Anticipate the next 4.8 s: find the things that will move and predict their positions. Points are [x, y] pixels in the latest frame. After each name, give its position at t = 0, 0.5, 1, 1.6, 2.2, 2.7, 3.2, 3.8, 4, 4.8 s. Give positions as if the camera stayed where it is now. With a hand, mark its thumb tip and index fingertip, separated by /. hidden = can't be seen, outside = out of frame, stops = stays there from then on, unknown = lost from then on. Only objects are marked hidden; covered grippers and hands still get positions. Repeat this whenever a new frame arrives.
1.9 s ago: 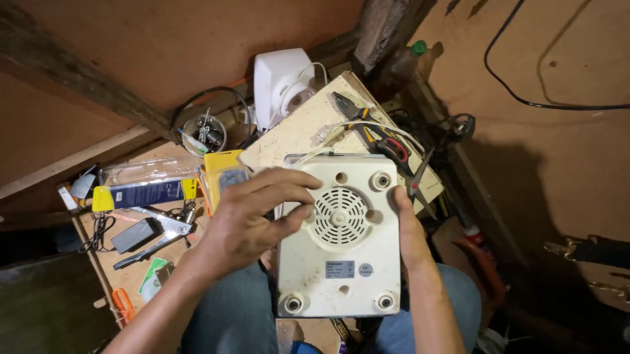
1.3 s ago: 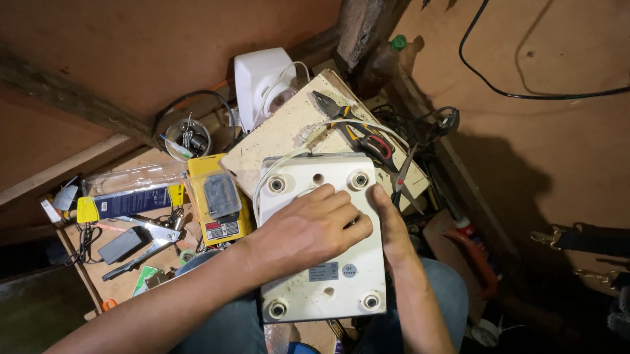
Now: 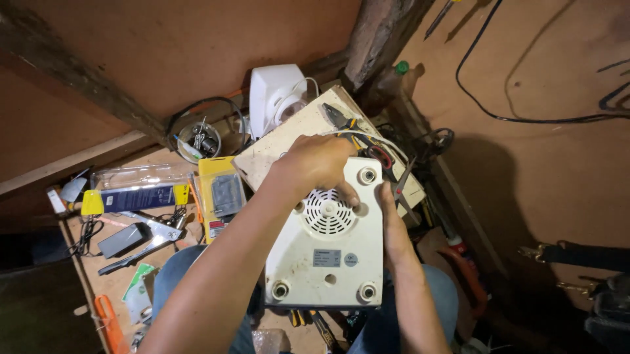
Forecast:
slim silver screwdriver: hidden hidden hidden hidden [412, 150] [459, 238] [389, 205] [372, 203] stops
left hand: [358, 218]/[356, 168] [350, 201]/[351, 158] [349, 205]/[350, 165] [345, 207]/[343, 166] [349, 205]/[345, 165] [349, 204]/[329, 173] [351, 208]/[338, 174] stops
right hand: [371, 171]/[352, 180] [412, 178]/[414, 169] [381, 195]/[386, 191] [378, 195]/[382, 192] [406, 163]/[409, 158] [458, 266]/[452, 221] [378, 208]/[372, 198] [363, 208]/[358, 198] stops

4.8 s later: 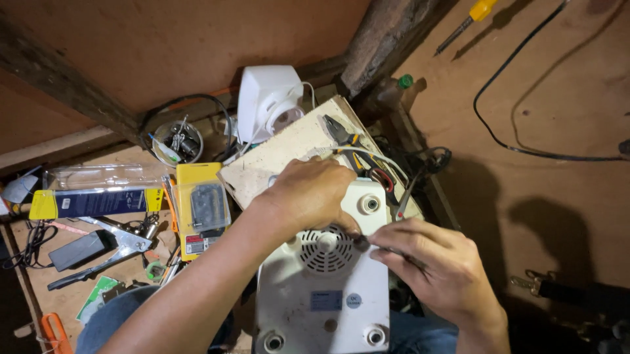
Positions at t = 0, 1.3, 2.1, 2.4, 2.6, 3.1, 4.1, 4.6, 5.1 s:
white blender motor base: [325, 270] [332, 268] [336, 265] [332, 266] [336, 265] [334, 266] [336, 264] [335, 268] [336, 271]
slim silver screwdriver: [392, 252] [392, 250] [394, 241] [387, 241] [386, 241] [382, 242] [382, 240] [380, 244] [380, 248]
left hand: [354, 238]/[340, 199] [362, 240]/[341, 195] [363, 234]/[345, 183] [359, 239]/[337, 189] [361, 236]/[337, 190] [360, 237]/[337, 188] [362, 234]/[338, 186] stops
right hand: [373, 255]/[375, 241] [378, 254]/[393, 249] [376, 247]/[382, 233] [392, 258]/[383, 243] [377, 260]/[381, 250] [398, 257]/[375, 247] [378, 251]/[379, 241] [371, 260]/[370, 249] [363, 259]/[372, 250]

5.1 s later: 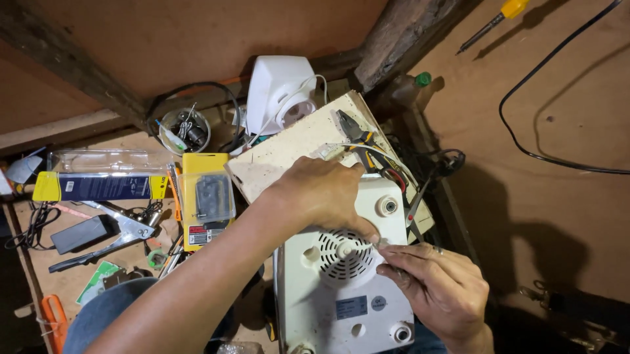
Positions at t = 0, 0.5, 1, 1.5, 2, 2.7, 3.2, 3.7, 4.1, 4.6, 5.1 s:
white blender motor base: [345, 275] [346, 274] [343, 275] [343, 273] [343, 272] [345, 265] [344, 260] [350, 262] [353, 264] [354, 264] [357, 269]
slim silver screwdriver: [396, 257] [399, 262] [392, 264] [397, 256] [400, 253] [406, 263] [402, 249] [405, 239] [405, 241] [402, 236] [401, 235]
left hand: [377, 242]/[353, 185] [375, 240]/[351, 182] [375, 244]/[351, 188] [373, 240]/[349, 183] [372, 238]/[348, 189] [380, 236]/[355, 182] [377, 231]/[354, 181] [383, 237]/[355, 189] [384, 239]/[351, 191] [387, 233]/[351, 186] [377, 229]/[357, 182]
right hand: [377, 267]/[387, 257] [396, 273]/[384, 261] [368, 269]/[386, 256] [380, 257]/[384, 251] [379, 255]/[382, 239] [384, 257]/[381, 254] [377, 245]/[382, 234] [380, 231]/[388, 234] [391, 239]/[392, 239] [385, 233]/[399, 245] [384, 233]/[395, 235]

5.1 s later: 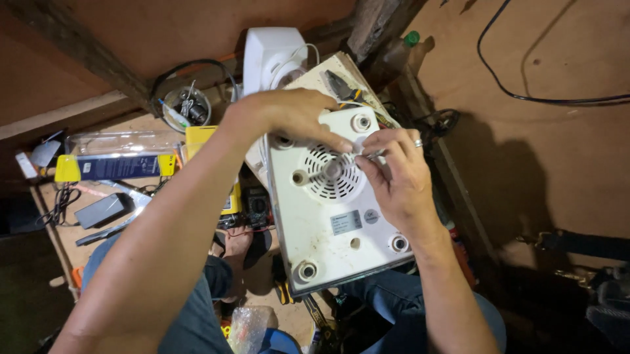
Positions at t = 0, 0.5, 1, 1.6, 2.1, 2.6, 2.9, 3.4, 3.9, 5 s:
slim silver screwdriver: [372, 154] [371, 153] [372, 149] [371, 149] [372, 150] [371, 150] [371, 150] [370, 150] [372, 149] [368, 167]
left hand: [350, 151]/[336, 120] [196, 131]/[190, 132] [203, 169]/[204, 174] [200, 166]/[203, 172] [201, 165]/[198, 168] [203, 168]/[201, 173] [200, 169]/[200, 172] [200, 168]/[198, 169] [226, 98]/[218, 90] [332, 122]/[329, 115]
right hand: [356, 154]/[367, 155] [355, 153]/[375, 169] [355, 150]/[370, 161] [355, 150]/[370, 159] [358, 149]/[367, 153] [356, 150]/[369, 157] [357, 148]/[368, 155] [357, 149]/[365, 151] [357, 149]/[369, 154] [341, 165]/[349, 164]

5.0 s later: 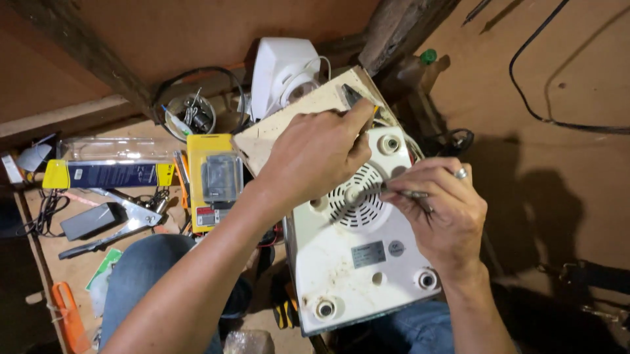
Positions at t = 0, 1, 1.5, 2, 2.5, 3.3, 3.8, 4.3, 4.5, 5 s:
white blender motor base: [360, 226] [351, 238] [367, 233] [366, 234] [361, 231] stops
slim silver screwdriver: [408, 194] [447, 136] [403, 162] [409, 162] [390, 158] [376, 188] [398, 193] [436, 175] [419, 198] [336, 221]
left hand: [368, 142]/[362, 133] [353, 133]/[361, 133] [373, 116]/[366, 119] [369, 134]/[375, 122] [360, 137]/[369, 127] [364, 144]/[370, 128] [364, 163]/[366, 144] [364, 166]/[369, 144] [364, 163]/[368, 143] [365, 158]/[367, 145]
right hand: [377, 191]/[385, 189] [461, 117]/[419, 126] [372, 145]/[375, 130] [384, 137]/[387, 128] [368, 170]/[366, 167] [351, 194]/[366, 210] [391, 175]/[360, 191] [455, 185]/[435, 158] [417, 211]/[404, 187] [330, 224]/[313, 210]

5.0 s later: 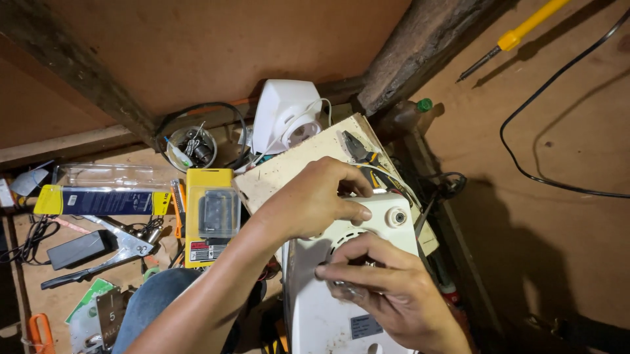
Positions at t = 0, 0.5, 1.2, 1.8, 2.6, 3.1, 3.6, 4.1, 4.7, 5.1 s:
slim silver screwdriver: [341, 286] [334, 286] [336, 282] [344, 270] [342, 260] [332, 273] stops
right hand: [334, 288]/[318, 274] [327, 291]/[314, 274] [317, 284]/[318, 271] [316, 275]/[331, 259] [323, 270]/[334, 250] [355, 275]/[330, 259] [317, 281]/[322, 268] [323, 284]/[333, 263] [324, 278]/[325, 264] [316, 284]/[335, 271]

